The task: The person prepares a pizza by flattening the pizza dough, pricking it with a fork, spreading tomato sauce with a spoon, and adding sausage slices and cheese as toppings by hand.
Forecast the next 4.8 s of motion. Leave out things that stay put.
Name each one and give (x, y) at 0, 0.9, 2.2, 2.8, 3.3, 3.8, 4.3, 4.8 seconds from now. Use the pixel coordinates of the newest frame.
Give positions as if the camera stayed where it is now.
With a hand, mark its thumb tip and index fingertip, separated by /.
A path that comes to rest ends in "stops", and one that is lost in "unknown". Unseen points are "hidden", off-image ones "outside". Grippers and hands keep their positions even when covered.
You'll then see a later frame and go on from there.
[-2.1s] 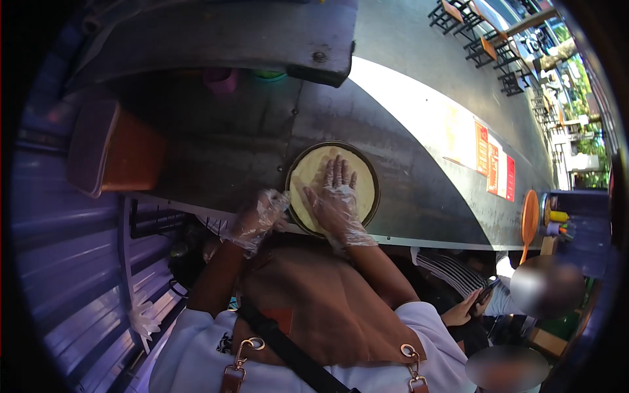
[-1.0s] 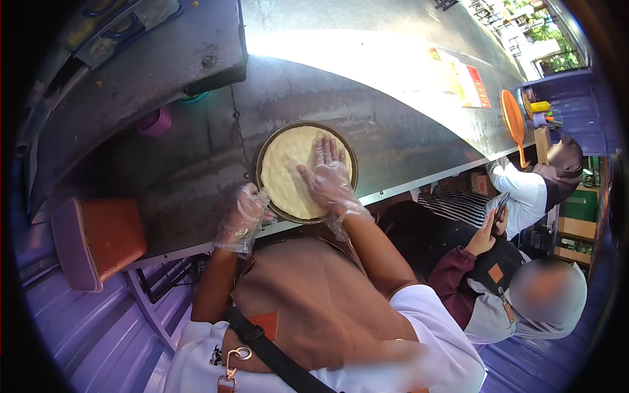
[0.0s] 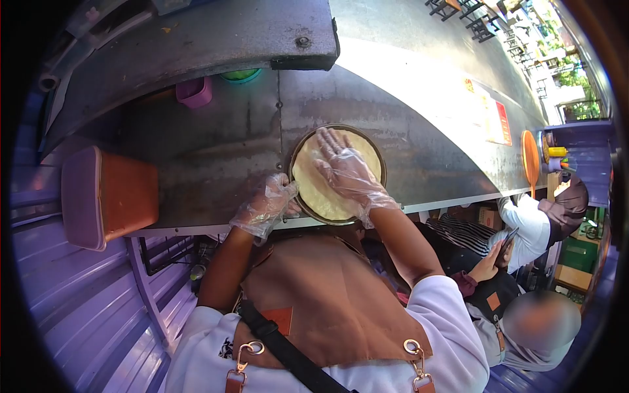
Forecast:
round pizza pan with dough: (337, 175) (336, 173) (275, 157) (280, 155) (277, 154) (273, 153) (270, 157) (267, 158)
left hand: (298, 184)/(295, 191) (296, 183)/(294, 191) (279, 203)/(277, 191) (302, 203)/(297, 196) (302, 206)/(300, 197) (293, 212)/(291, 198) (286, 215)/(286, 199) (281, 213)/(279, 203)

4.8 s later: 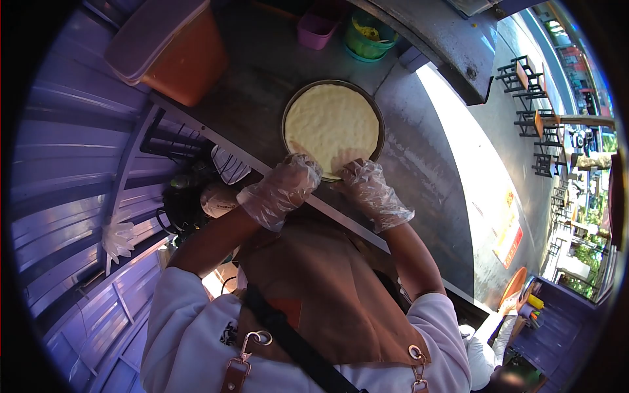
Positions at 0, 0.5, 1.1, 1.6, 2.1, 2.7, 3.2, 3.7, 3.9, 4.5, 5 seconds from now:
round pizza pan with dough: (333, 131) (337, 127) (334, 127) (341, 124) (338, 125) (350, 125) (348, 125) (344, 124) (345, 124) (351, 125) (349, 127)
left hand: (308, 184)/(312, 175) (315, 181)/(319, 174) (315, 182)/(318, 175) (318, 176)/(322, 169) (315, 178)/(318, 173) (327, 172)/(331, 168) (325, 173)/(327, 169) (324, 178)/(327, 173) (318, 173)/(322, 168) (326, 173)/(329, 168) (331, 180)/(333, 174)
right hand: (336, 189)/(341, 172) (340, 183)/(345, 166) (339, 184)/(343, 165) (339, 181)/(345, 163) (342, 180)/(346, 163) (345, 182)/(350, 167) (347, 182)/(350, 166) (345, 181)/(351, 166) (345, 181)/(349, 160) (349, 181)/(354, 163) (350, 184)/(354, 168)

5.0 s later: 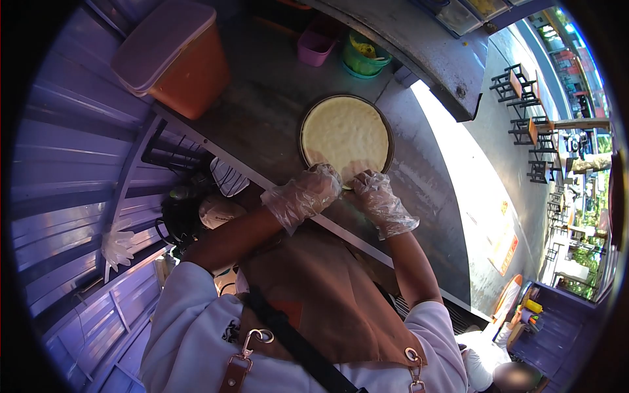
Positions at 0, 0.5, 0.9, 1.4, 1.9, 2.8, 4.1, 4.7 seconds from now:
left hand: (329, 193)/(331, 188) (321, 183)/(323, 179) (329, 184)/(330, 180) (330, 186)/(331, 184) (324, 186)/(324, 182) (321, 191)/(323, 184) (331, 189)/(335, 184) (330, 195)/(333, 191)

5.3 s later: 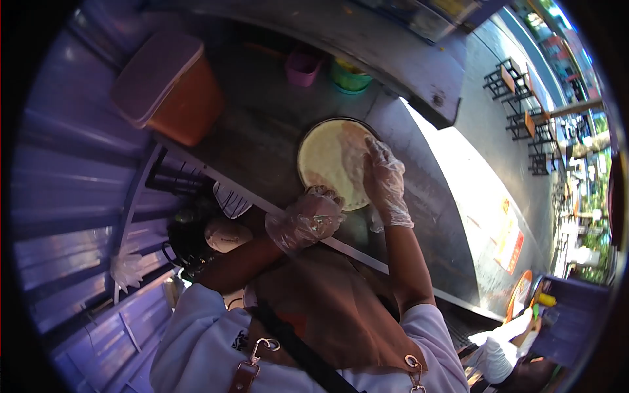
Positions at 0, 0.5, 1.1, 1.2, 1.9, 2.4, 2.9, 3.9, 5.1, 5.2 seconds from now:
green plastic fork: hidden hidden (324, 88) (319, 120) hidden hidden (376, 122) (339, 137) (357, 139) (359, 140)
left hand: (337, 215)/(334, 204) (244, 208)/(241, 203) (267, 146)/(264, 153) (288, 137)/(291, 140) (308, 177)/(314, 166) (265, 178)/(264, 194) (268, 175)/(264, 191) (268, 168)/(262, 182) stops
right hand: (367, 157)/(366, 141) (285, 33)/(292, 17) (373, 77)/(381, 72) (378, 92)/(385, 87) (362, 161)/(364, 163) (376, 140)/(377, 143) (361, 119)/(360, 129) (323, 141)/(326, 148) (343, 142)/(341, 141) (346, 141)/(348, 139)

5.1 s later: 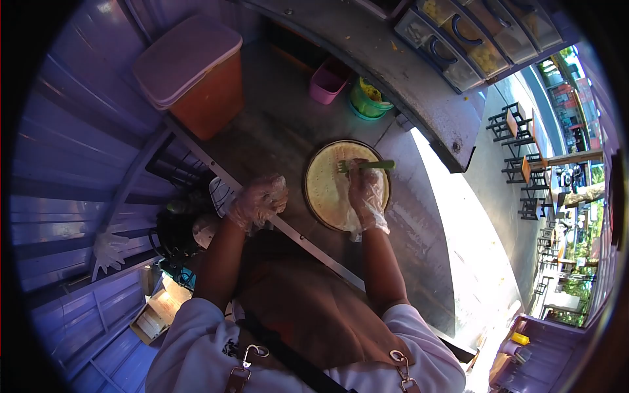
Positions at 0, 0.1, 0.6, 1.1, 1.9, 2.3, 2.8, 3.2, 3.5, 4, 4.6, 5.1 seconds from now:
green plastic fork: (367, 165) (369, 166) (397, 165) (382, 176) (356, 215) (370, 201) (395, 185) (404, 177) (412, 197) (393, 194) (375, 217) (374, 230)
right hand: (354, 166)/(351, 164) (357, 165)/(358, 164) (384, 163)/(382, 163) (365, 174)/(364, 174) (344, 212)/(343, 209) (359, 198)/(358, 196) (383, 178)/(382, 179) (393, 174)/(392, 175) (399, 192)/(399, 187) (383, 193)/(383, 188) (362, 215)/(363, 208) (361, 224)/(361, 222)

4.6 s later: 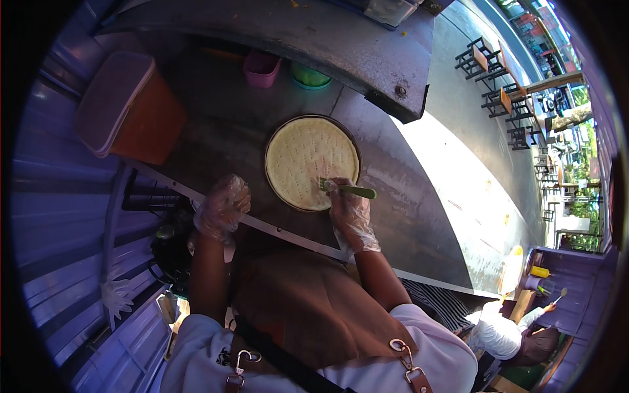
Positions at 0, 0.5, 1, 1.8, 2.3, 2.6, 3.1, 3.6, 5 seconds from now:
green plastic fork: (347, 189) (348, 203) (365, 179) (378, 181) (369, 160) (357, 146) (338, 121) (346, 152) (323, 118)
right hand: (332, 191)/(332, 183) (333, 201)/(333, 198) (349, 180)/(349, 174) (363, 178)/(362, 173) (353, 159)/(353, 155) (339, 148)/(339, 145) (327, 126)/(328, 123) (334, 153)/(335, 150) (308, 125)/(311, 127)

